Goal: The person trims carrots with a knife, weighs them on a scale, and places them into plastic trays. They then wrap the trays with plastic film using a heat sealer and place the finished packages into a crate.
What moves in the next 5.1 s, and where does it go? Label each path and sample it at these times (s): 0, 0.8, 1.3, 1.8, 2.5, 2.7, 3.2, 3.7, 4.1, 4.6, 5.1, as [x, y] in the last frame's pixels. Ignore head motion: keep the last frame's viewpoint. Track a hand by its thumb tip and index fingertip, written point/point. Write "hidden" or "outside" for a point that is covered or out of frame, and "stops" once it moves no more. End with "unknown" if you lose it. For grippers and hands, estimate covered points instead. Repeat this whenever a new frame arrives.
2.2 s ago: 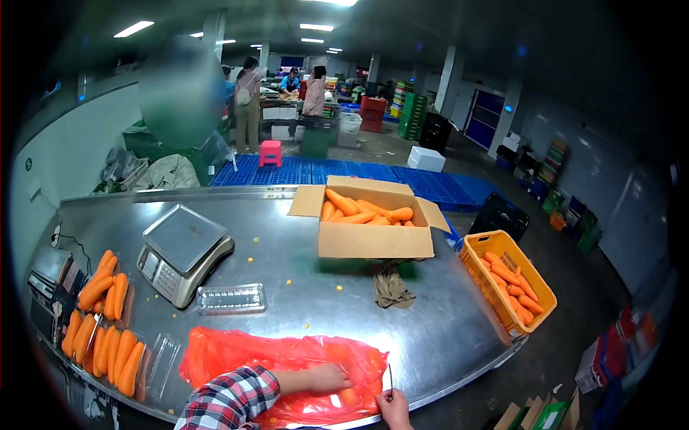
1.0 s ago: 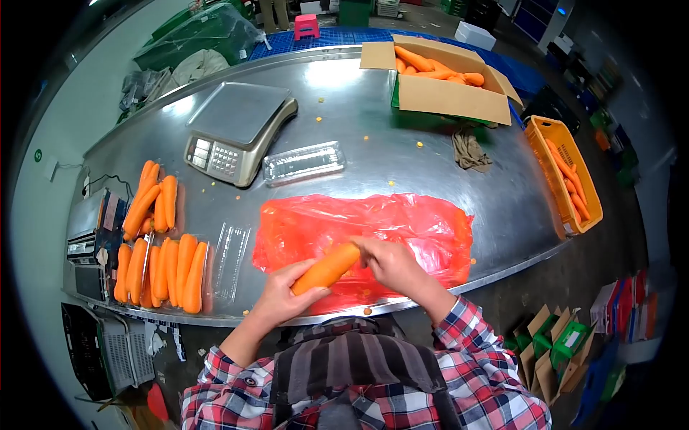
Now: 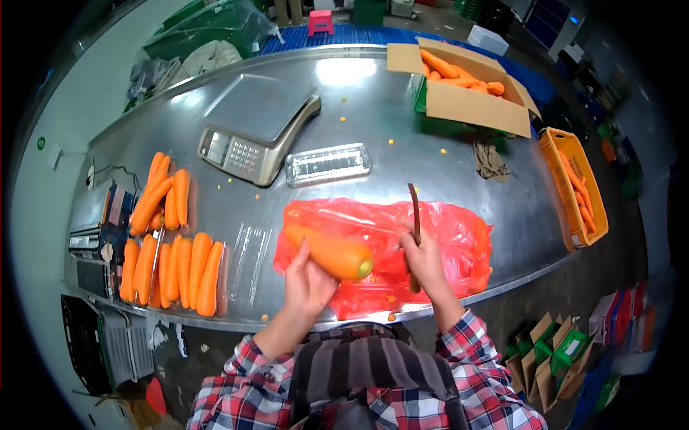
curved knife: [417, 234] [387, 258] [372, 264] [366, 274] [365, 278] [393, 271] [475, 257] [460, 276] [501, 288] [501, 278] [504, 274]
red plastic bag: [383, 253] [383, 253] [383, 253] [383, 253] [383, 253] [383, 253] [383, 251] [375, 241] [380, 248] [379, 246] [373, 248]
carrot: [328, 252] [297, 252] [306, 255] [304, 253] [295, 245] [264, 250] [245, 272] stops
carrot: hidden hidden hidden hidden hidden hidden hidden hidden [446, 274] [441, 264] [435, 248]
left hand: [304, 240]/[325, 228] [297, 265]/[293, 229] [313, 271]/[299, 233] [303, 269]/[292, 231] [292, 268]/[276, 234] [258, 273]/[247, 249] [255, 262]/[249, 248] [438, 289]/[441, 282] [429, 272]/[420, 269] [467, 273]/[465, 266] [428, 266]/[441, 237]
right hand: [402, 233]/[398, 228] [362, 274]/[364, 242] [348, 273]/[350, 249] [341, 288]/[349, 258] [346, 280]/[339, 276] [376, 271]/[372, 270] [461, 272]/[482, 259] [453, 270]/[453, 272] [498, 276]/[496, 279] [489, 278]/[487, 279] [502, 258]/[502, 261]

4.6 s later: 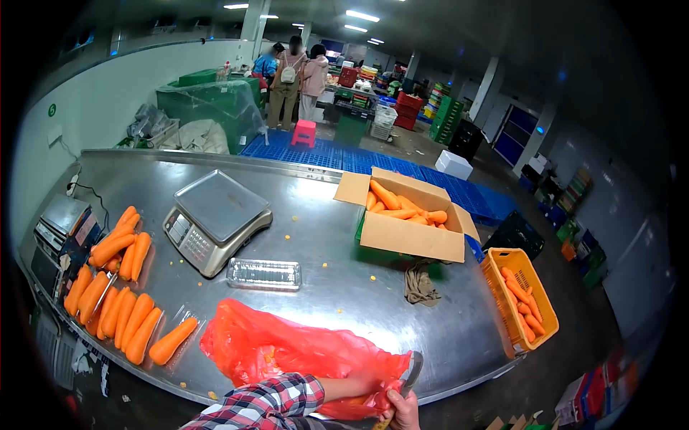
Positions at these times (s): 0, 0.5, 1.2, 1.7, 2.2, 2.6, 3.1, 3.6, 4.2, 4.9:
curved knife: [404, 389] [413, 387] [304, 359] [325, 358] [273, 351] [335, 330] [369, 369] [374, 362] [356, 361] [326, 393]
carrot: [347, 374] [334, 358] [273, 363] [247, 347] [245, 339] [245, 347] [224, 223] [221, 224] [221, 224] [205, 238]
left hand: [381, 386]/[380, 380] [325, 372]/[339, 350] [271, 383]/[272, 346] [253, 360]/[256, 333] [227, 327]/[243, 323] [225, 324]/[242, 321] [237, 219]/[227, 207] [215, 202]/[207, 198] [177, 201]/[185, 183] [196, 238]/[203, 222]
right hand: [390, 389]/[389, 390] [411, 372]/[411, 376] [306, 363]/[297, 344] [326, 359]/[323, 345] [286, 361]/[286, 333] [335, 348]/[339, 330] [359, 368]/[362, 357] [366, 353]/[364, 346] [347, 352]/[344, 345] [314, 387]/[315, 381]

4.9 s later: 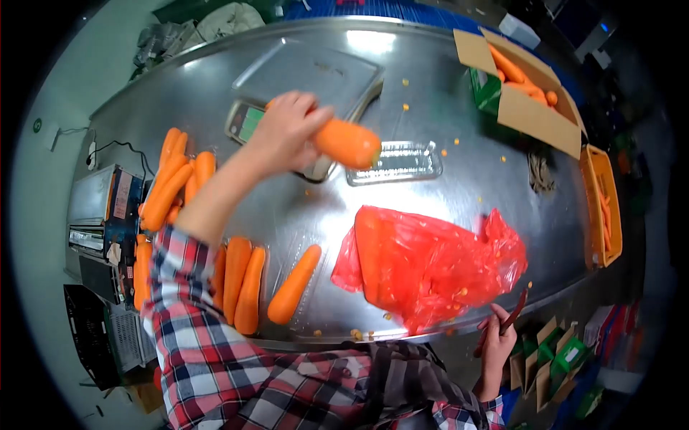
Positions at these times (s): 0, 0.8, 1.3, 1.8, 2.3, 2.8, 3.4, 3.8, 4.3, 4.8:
curved knife: [506, 321] [493, 310] [488, 311] [489, 314] [494, 309] [487, 323] [495, 306] [495, 299] [482, 294] [480, 307]
carrot: [294, 285] [294, 285] [306, 287] [328, 293] [315, 279] [247, 268] [227, 294] stops
carrot: [332, 138] [285, 261] [295, 263] [316, 266] [300, 257] [229, 255] [210, 280] stops
clear plastic tray: [294, 282] [294, 282] [300, 280] [322, 283] [307, 275] [240, 266] [220, 289] stops
clear plastic tray: hidden hidden hidden hidden hidden hidden hidden [395, 161] [394, 167] [323, 251]
left hand: [318, 143]/[332, 115] [294, 265]/[275, 259] [295, 275]/[287, 265] [327, 286]/[298, 256] [321, 294]/[292, 250] [254, 301]/[215, 259] [299, 241]/[298, 238] [372, 178]/[372, 170] [379, 188]/[378, 186] [331, 299]/[325, 286]
right hand: [494, 315]/[492, 306] [478, 310]/[472, 301] [475, 308]/[469, 300] [476, 311]/[470, 302] [480, 307]/[474, 298] [473, 320]/[468, 316] [483, 301]/[482, 296] [480, 308]/[478, 302] [467, 304]/[464, 297] [468, 308]/[466, 303]

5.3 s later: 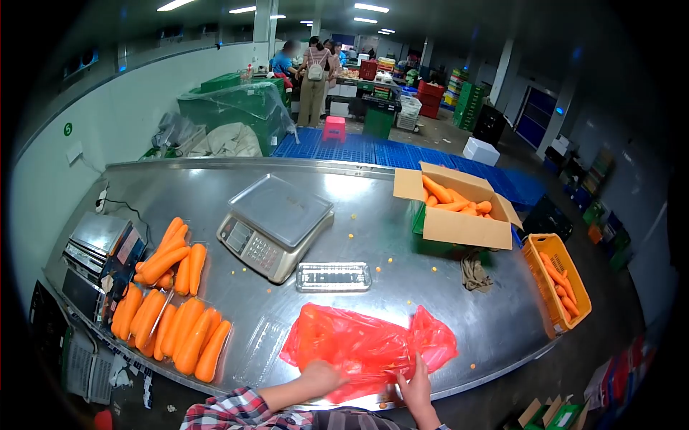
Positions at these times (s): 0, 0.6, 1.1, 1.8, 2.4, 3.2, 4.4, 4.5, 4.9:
curved knife: [410, 363] [404, 370] [406, 368] [412, 356] [436, 358] [416, 362] [375, 354] [375, 354] [418, 339]
red plastic bag: [366, 348] [371, 349] [362, 349] [365, 350] [373, 351] [381, 347] stops
carrot: hidden hidden hidden [333, 360] [334, 333] [360, 351] [346, 348] [345, 348] [340, 350]
left hand: [343, 384]/[332, 377] [371, 369]/[369, 354] [330, 355]/[318, 353] [335, 371]/[334, 352] [348, 348]/[339, 317] [355, 345]/[364, 343] [333, 343]/[348, 338] [333, 342]/[347, 337] [316, 337]/[338, 333]
right hand: [397, 375]/[419, 353] [392, 378]/[401, 362] [399, 375]/[406, 359] [404, 364]/[411, 349] [426, 355]/[430, 345] [390, 373]/[398, 351] [384, 357]/[385, 339] [386, 359]/[384, 339] [419, 346]/[420, 334]

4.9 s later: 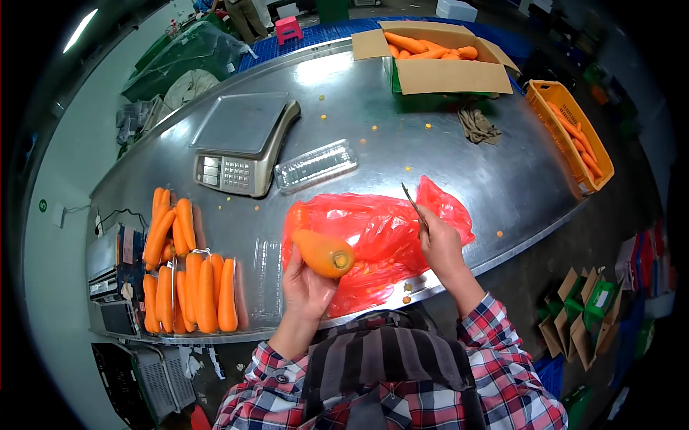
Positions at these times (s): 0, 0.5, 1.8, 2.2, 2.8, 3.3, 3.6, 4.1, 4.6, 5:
curved knife: [419, 214] [383, 240] [406, 247] [401, 241] [407, 235] [469, 223] [490, 225] [384, 278] [405, 269] [517, 321]
red plastic bag: [371, 239] [371, 239] [361, 239] [353, 243] [371, 249] [384, 258] [392, 258] [379, 251] [379, 245] [520, 261]
carrot: [322, 252] [335, 283] [264, 282] stops
carrot: hidden hidden hidden hidden [336, 273] [300, 267] [278, 260] [332, 272] [307, 278] [319, 268]
left hand: [288, 245]/[314, 232] [319, 281]/[358, 284] [346, 260]/[347, 261] [306, 246]/[293, 239] [342, 286]/[334, 265] [300, 296]/[317, 265] [299, 271]/[286, 248] [340, 268]/[332, 260] [300, 272]/[304, 268] [313, 264]/[314, 258]
right hand: [422, 223]/[420, 206] [379, 249]/[364, 231] [396, 254]/[402, 236] [396, 259]/[402, 243] [391, 250]/[406, 224] [461, 234]/[465, 223] [478, 238]/[480, 232] [365, 304]/[377, 271] [402, 271]/[404, 265] [537, 303]/[539, 297]

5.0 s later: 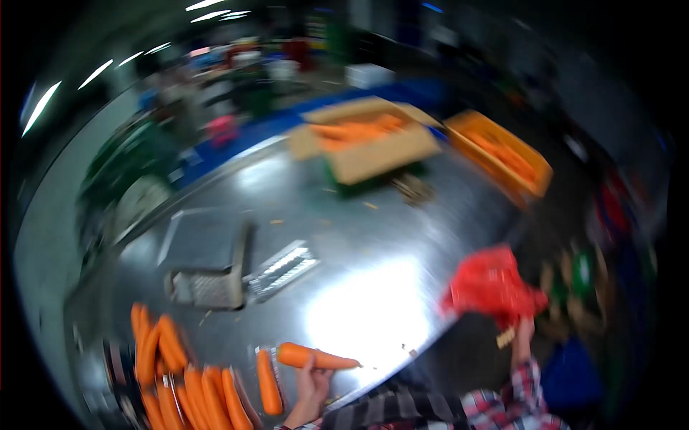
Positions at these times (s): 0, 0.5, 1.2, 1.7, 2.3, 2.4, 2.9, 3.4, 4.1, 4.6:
curved knife: [509, 333] [498, 361] [510, 321] [515, 293] [414, 302] [399, 309] [385, 286] [365, 319] [392, 290] [359, 320]
red plastic bag: [490, 286] [519, 357] hidden hidden hidden hidden hidden hidden hidden hidden
carrot: [315, 358] [354, 330] [389, 332] [379, 326] [401, 335] [389, 342] [356, 333] [359, 330] [339, 330] [332, 335]
left hand: [310, 356]/[308, 351] [348, 323]/[355, 325] [382, 327]/[380, 331] [373, 314]/[372, 316] [418, 345]/[397, 326] [407, 352]/[383, 335] [376, 339]/[345, 326] [379, 339]/[352, 326] [321, 331]/[325, 318] [305, 338]/[319, 327]
right hand: [520, 310]/[520, 305] [515, 348]/[518, 346] [477, 267]/[473, 267] [521, 283]/[519, 286] [409, 317]/[404, 314] [395, 323]/[391, 326] [390, 298]/[385, 294] [385, 316]/[369, 303] [394, 300]/[385, 293] [377, 324]/[364, 310]

